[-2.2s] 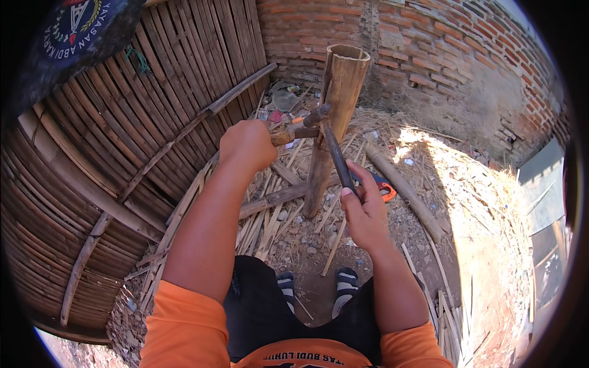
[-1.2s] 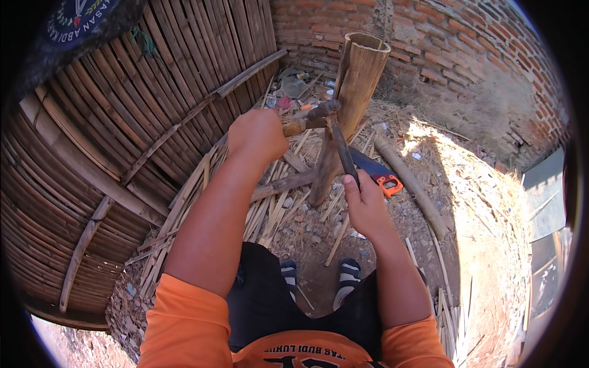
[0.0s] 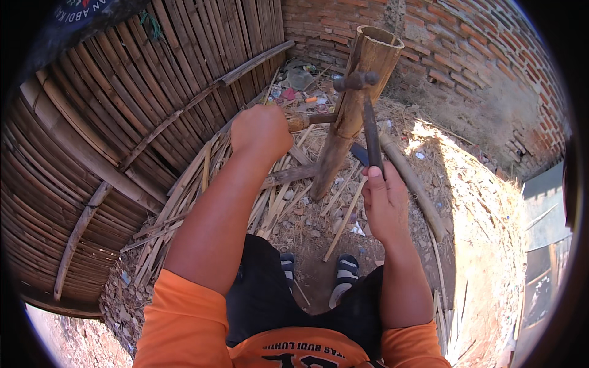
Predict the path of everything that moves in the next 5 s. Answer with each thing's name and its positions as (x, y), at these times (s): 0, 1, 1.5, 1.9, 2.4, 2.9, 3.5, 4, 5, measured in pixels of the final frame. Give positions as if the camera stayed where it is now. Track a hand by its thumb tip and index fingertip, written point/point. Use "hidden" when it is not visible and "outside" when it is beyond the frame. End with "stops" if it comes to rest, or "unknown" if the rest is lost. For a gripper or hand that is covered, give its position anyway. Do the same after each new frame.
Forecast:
ball-peen hammer: (370, 125) (348, 142) (408, 109) (416, 108) (357, 136) (348, 133) (355, 136) (347, 139) (355, 139)
left hand: (280, 137)/(273, 126) (279, 137)/(273, 129) (275, 140)/(271, 133) (271, 142)/(267, 136) (277, 141)/(271, 131) (273, 145)/(267, 136) (277, 145)/(273, 140) (282, 142)/(276, 134) (284, 143)/(281, 137)
right hand: (373, 166)/(364, 174) (368, 168)/(366, 168) (392, 164)/(381, 171) (392, 163)/(383, 164) (354, 172)/(360, 167) (354, 169)/(356, 168) (351, 176)/(356, 170) (357, 170)/(359, 170) (355, 176)/(360, 173)

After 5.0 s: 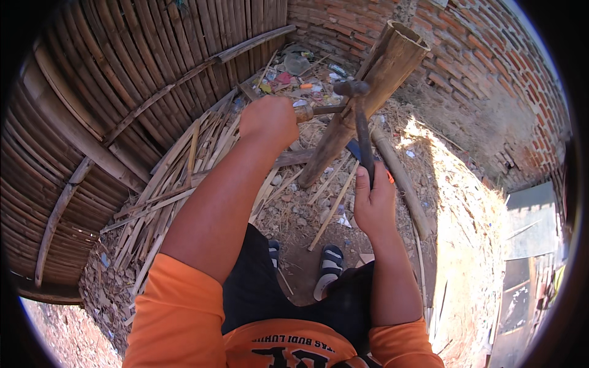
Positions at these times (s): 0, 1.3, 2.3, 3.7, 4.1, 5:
ball-peen hammer: (363, 131) (375, 114) (347, 135) (344, 143) (345, 142) (386, 123)
wooden-handled machete: (326, 109) (322, 111) (317, 113) (316, 122) (318, 122) (321, 116)
left hand: (285, 126)/(281, 121) (282, 130)/(278, 123) (278, 132)/(275, 126) (286, 140)/(282, 132) (287, 139)/(284, 133) (283, 139)/(278, 130)
right hand: (359, 168)/(362, 166) (370, 161)/(372, 159) (352, 167)/(356, 167) (345, 171)/(352, 175) (349, 172)/(355, 175) (371, 167)/(373, 169)

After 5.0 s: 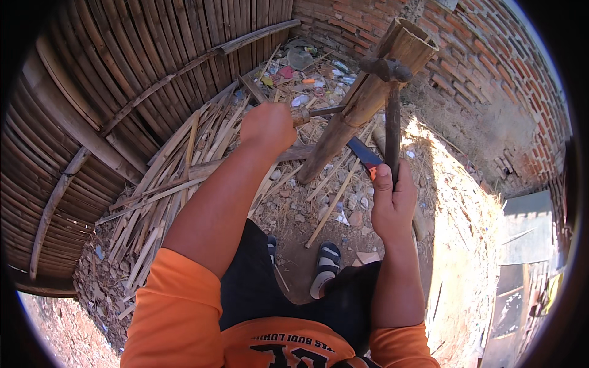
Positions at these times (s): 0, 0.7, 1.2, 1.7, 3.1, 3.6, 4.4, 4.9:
ball-peen hammer: (393, 121) (365, 125) (375, 134) (467, 126) (436, 110) (442, 108) (401, 126) (419, 115)
wooden-handled machete: (325, 111) (324, 113) (324, 114) (313, 112) (315, 111) (317, 111) stops
thick hollow bamboo pole: (360, 107) (359, 108) (358, 108) (348, 99) (349, 98) (351, 98) (353, 100) (358, 100)
right hand: (376, 166)/(377, 168) (361, 166)/(364, 168) (360, 171)/(365, 174) (449, 158)/(438, 169) (433, 142)/(418, 150) (431, 142)/(416, 148) (405, 147)/(394, 157) (419, 146)/(405, 156)

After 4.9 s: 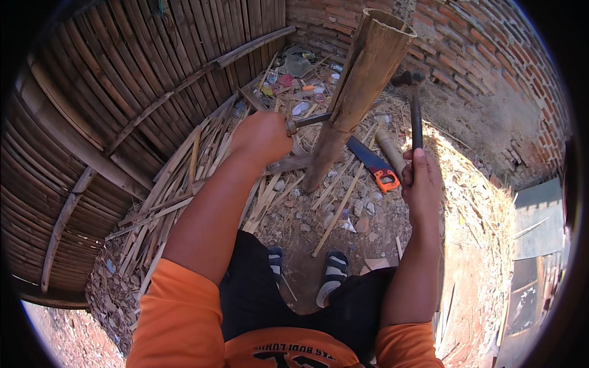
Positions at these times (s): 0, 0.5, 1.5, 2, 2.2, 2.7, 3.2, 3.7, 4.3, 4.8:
ball-peen hammer: (415, 115) (434, 110) (434, 112) (392, 127) (441, 107) (410, 122) (406, 122) (433, 118) (427, 116) (408, 130)
right hand: (417, 148)/(404, 159) (425, 147)/(409, 156) (428, 146)/(411, 158) (398, 152)/(388, 166) (442, 144)/(418, 153) (420, 154)/(403, 166) (411, 151)/(398, 165) (423, 151)/(408, 159) (429, 148)/(410, 161) (407, 160)/(396, 173)

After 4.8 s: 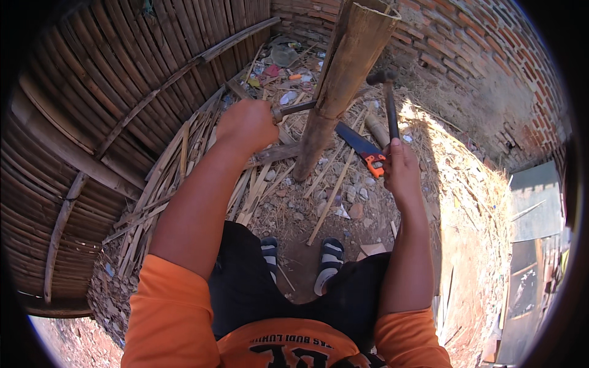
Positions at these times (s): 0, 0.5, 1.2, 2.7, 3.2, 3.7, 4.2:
ball-peen hammer: (391, 110) (387, 101) (378, 114) (406, 98) (412, 106) (383, 116) (413, 96)
thick hollow bamboo pole: (334, 93) (331, 91) (327, 92) (331, 92) (326, 92) stops
left hand: (265, 130)/(262, 122) (259, 130)/(258, 122) (261, 132)/(257, 119) (263, 131)/(260, 119) (259, 131)/(256, 119) (253, 128)/(252, 121) (252, 129)/(252, 123)
right hand: (392, 140)/(382, 155) (396, 133)/(385, 147) (386, 138)/(376, 155) (406, 131)/(392, 146) (400, 136)/(385, 152) (388, 139)/(380, 156) (411, 130)/(398, 144)

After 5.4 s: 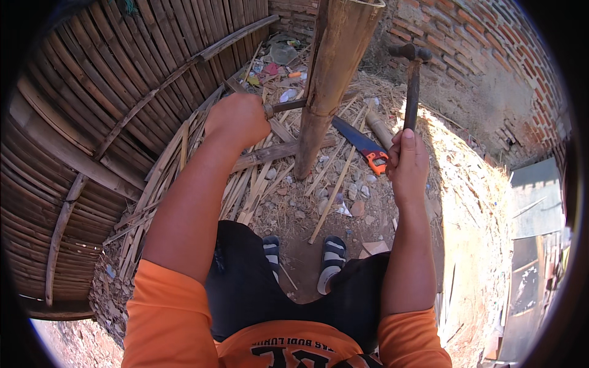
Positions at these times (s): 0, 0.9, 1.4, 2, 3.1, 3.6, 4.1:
ball-peen hammer: (412, 94) (375, 114) (418, 96) (380, 119) (364, 125) (401, 95) (370, 120)
right hand: (407, 129)/(392, 144) (381, 143)/(375, 159) (415, 127)/(399, 144) (389, 145)/(383, 163) (372, 148)/(368, 164) (392, 134)/(382, 152) (381, 144)/(372, 159)

